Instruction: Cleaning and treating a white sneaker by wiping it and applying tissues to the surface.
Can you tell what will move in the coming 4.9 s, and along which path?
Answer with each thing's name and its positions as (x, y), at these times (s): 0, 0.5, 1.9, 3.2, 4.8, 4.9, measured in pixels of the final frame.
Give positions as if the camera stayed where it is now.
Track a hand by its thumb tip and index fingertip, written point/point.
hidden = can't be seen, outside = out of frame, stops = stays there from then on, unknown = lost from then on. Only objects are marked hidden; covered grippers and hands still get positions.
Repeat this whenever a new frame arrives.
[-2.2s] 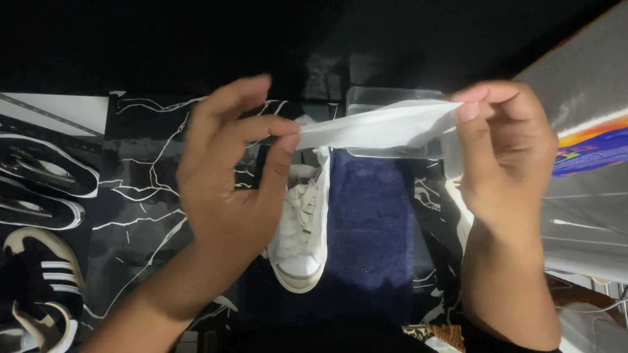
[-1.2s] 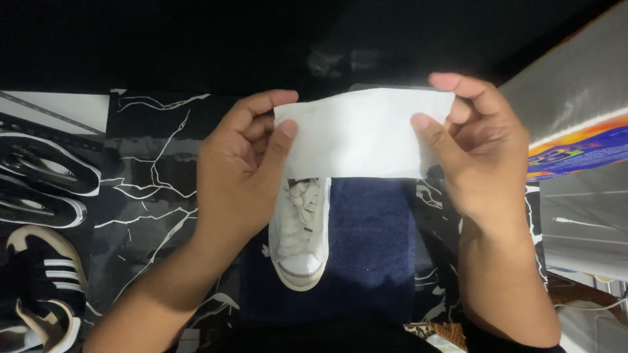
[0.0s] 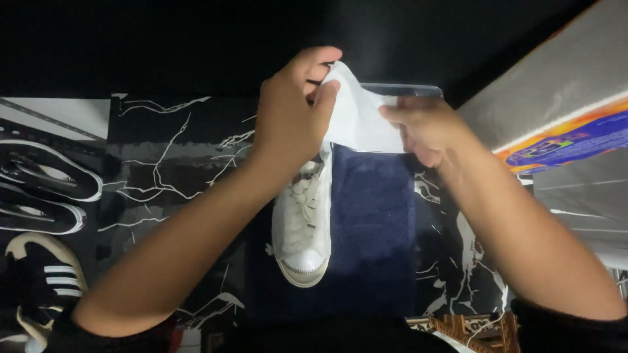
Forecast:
white tissue sheet: (359, 118) (364, 122) (372, 119) (384, 121) (424, 92) (435, 76)
left hand: (332, 84)/(340, 54) (360, 86)/(352, 67) (165, 163)/(170, 164) (169, 162)/(173, 166) (173, 164)/(173, 163) (175, 163)/(177, 164)
right hand: (381, 108)/(387, 114) (372, 115)/(379, 119) (405, 116)/(400, 126) (416, 108)/(413, 126) (456, 47)/(455, 46) (478, 21)/(471, 33)

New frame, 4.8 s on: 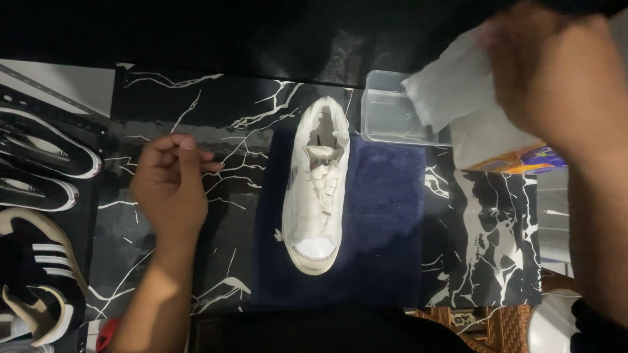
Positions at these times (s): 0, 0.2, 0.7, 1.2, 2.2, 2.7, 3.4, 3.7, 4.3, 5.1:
white tissue sheet: (453, 83) (467, 68) (484, 56) (482, 59) (477, 64) (482, 62) (476, 67) (486, 65) (481, 71) (485, 91)
left hand: (190, 141)/(191, 141) (192, 141)/(194, 143) (195, 143)/(197, 143) (199, 144)/(200, 145) (203, 144)/(204, 146) (202, 145)/(204, 146) (200, 143)/(203, 145) (202, 143)/(204, 145) (204, 144)/(205, 145) (255, 178)/(249, 167)
right hand: (494, 39)/(491, 38) (519, 13)/(510, 26) outside/(529, 16) unknown

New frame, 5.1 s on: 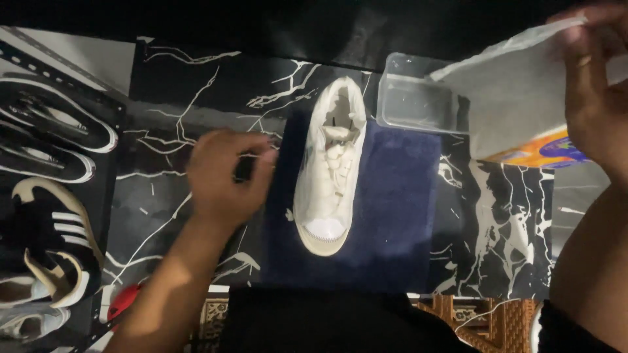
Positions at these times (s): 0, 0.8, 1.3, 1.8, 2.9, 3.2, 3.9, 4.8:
white tissue sheet: (512, 74) (385, 255) (345, 272) (331, 254) (328, 237) (327, 232) stops
left hand: (273, 152)/(267, 141) (339, 270)/(345, 237) (285, 284)/(293, 270) (284, 261)/(290, 250) (291, 227)/(298, 213) (289, 222)/(297, 204) (296, 223)/(294, 202) (296, 223)/(299, 209)
right hand: (571, 37)/(572, 25) (439, 277)/(434, 261) (391, 263)/(382, 256) (378, 240)/(371, 233) (369, 217)/(363, 208) (375, 210)/(372, 190) (379, 202)/(382, 186) (352, 170)/(324, 160)

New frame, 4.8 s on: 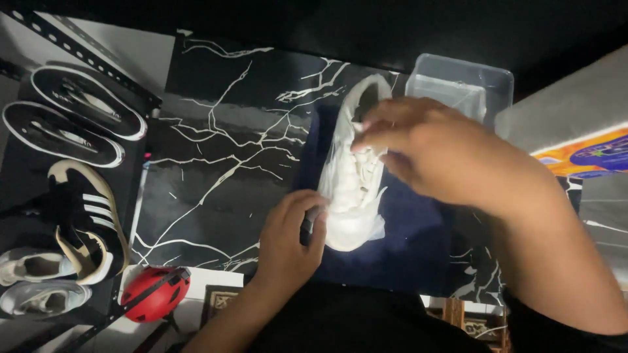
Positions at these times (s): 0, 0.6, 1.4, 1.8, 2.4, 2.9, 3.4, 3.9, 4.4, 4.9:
white tissue sheet: (351, 226) (351, 226) (352, 243) (362, 251) (347, 254) (345, 260) (339, 267) (335, 266) (339, 274) (326, 259)
white lace-up sneaker: (354, 167) (349, 170) (401, 174) (415, 165) (405, 167) (391, 172) (390, 176) (387, 177) (391, 182) (379, 173)
left hand: (323, 215)/(325, 201) (297, 221)/(297, 211) (346, 296)/(310, 229) (292, 280)/(286, 216) (272, 270)/(254, 196) (294, 295)/(301, 199) (283, 313)/(295, 202) (291, 193)/(331, 164) (304, 204)/(355, 201) (274, 174)/(349, 172)
right hand: (383, 164)/(356, 152) (366, 163)/(350, 157) (425, 174)/(424, 167) (437, 165)/(450, 155) (433, 166)/(441, 156) (415, 170)/(412, 161) (417, 181)/(416, 168) (403, 187)/(404, 173) (407, 186)/(406, 176) (407, 174)/(397, 168)

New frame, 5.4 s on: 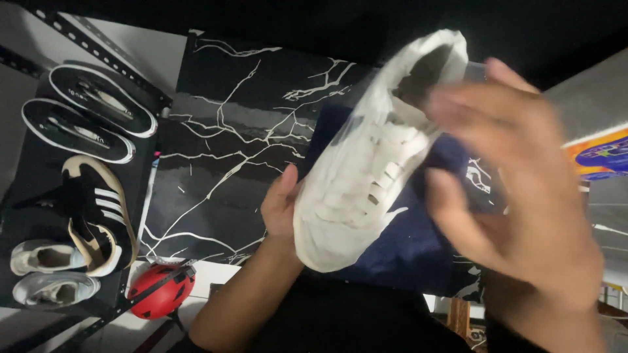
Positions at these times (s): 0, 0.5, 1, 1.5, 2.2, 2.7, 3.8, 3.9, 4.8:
white tissue sheet: (329, 243) (338, 239) (337, 242) (342, 242) (346, 239) (346, 241) (341, 237) (342, 237) (350, 231)
white lace-up sneaker: (373, 157) (374, 149) (375, 154) (379, 154) (379, 155) (380, 155) (374, 150) (376, 151) (367, 139)
left hand: (292, 169)/(357, 161) (298, 162)/(369, 154) (304, 166)/(370, 160) (308, 168)/(374, 161) (315, 173)/(369, 160) (315, 174)/(361, 151) (303, 161)/(378, 172) (302, 162)/(374, 170) (305, 172)/(349, 147)
right hand: (432, 168)/(436, 120) (381, 229)/(407, 181) (384, 205)/(412, 178) (376, 217)/(417, 173) (359, 232)/(445, 175) (351, 227)/(442, 155) (362, 262)/(444, 168) (363, 255)/(449, 168) (416, 231)/(368, 207)

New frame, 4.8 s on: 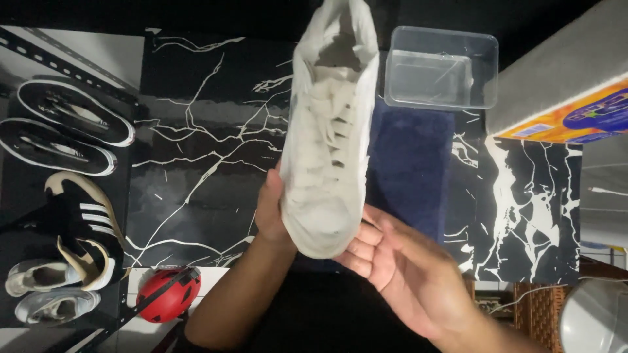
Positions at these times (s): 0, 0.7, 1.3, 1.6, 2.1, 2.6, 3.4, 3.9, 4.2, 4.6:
white tissue sheet: (321, 226) (334, 229) (343, 236) (340, 234) (342, 237) (340, 241) (340, 241) (335, 240) (335, 240) (333, 234)
white lace-up sneaker: (329, 127) (346, 134) (362, 140) (356, 135) (361, 138) (359, 141) (361, 143) (356, 139) (355, 138) (349, 133)
left hand: (270, 169)/(316, 137) (275, 176)/(331, 129) (270, 184)/(347, 121) (266, 191)/(349, 118) (273, 190)/(358, 122) (271, 187)/(361, 122) (272, 178)/(365, 125) (267, 180)/(350, 134) (269, 182)/(350, 134) (265, 175)/(344, 131)
right hand: (384, 222)/(337, 199) (395, 193)/(408, 117) (411, 184)/(435, 107) (416, 180)/(433, 111) (396, 184)/(414, 110) (414, 171)/(389, 118) (389, 197)/(384, 129) (391, 204)/(380, 143) (383, 213)/(385, 146) (369, 224)/(396, 141)

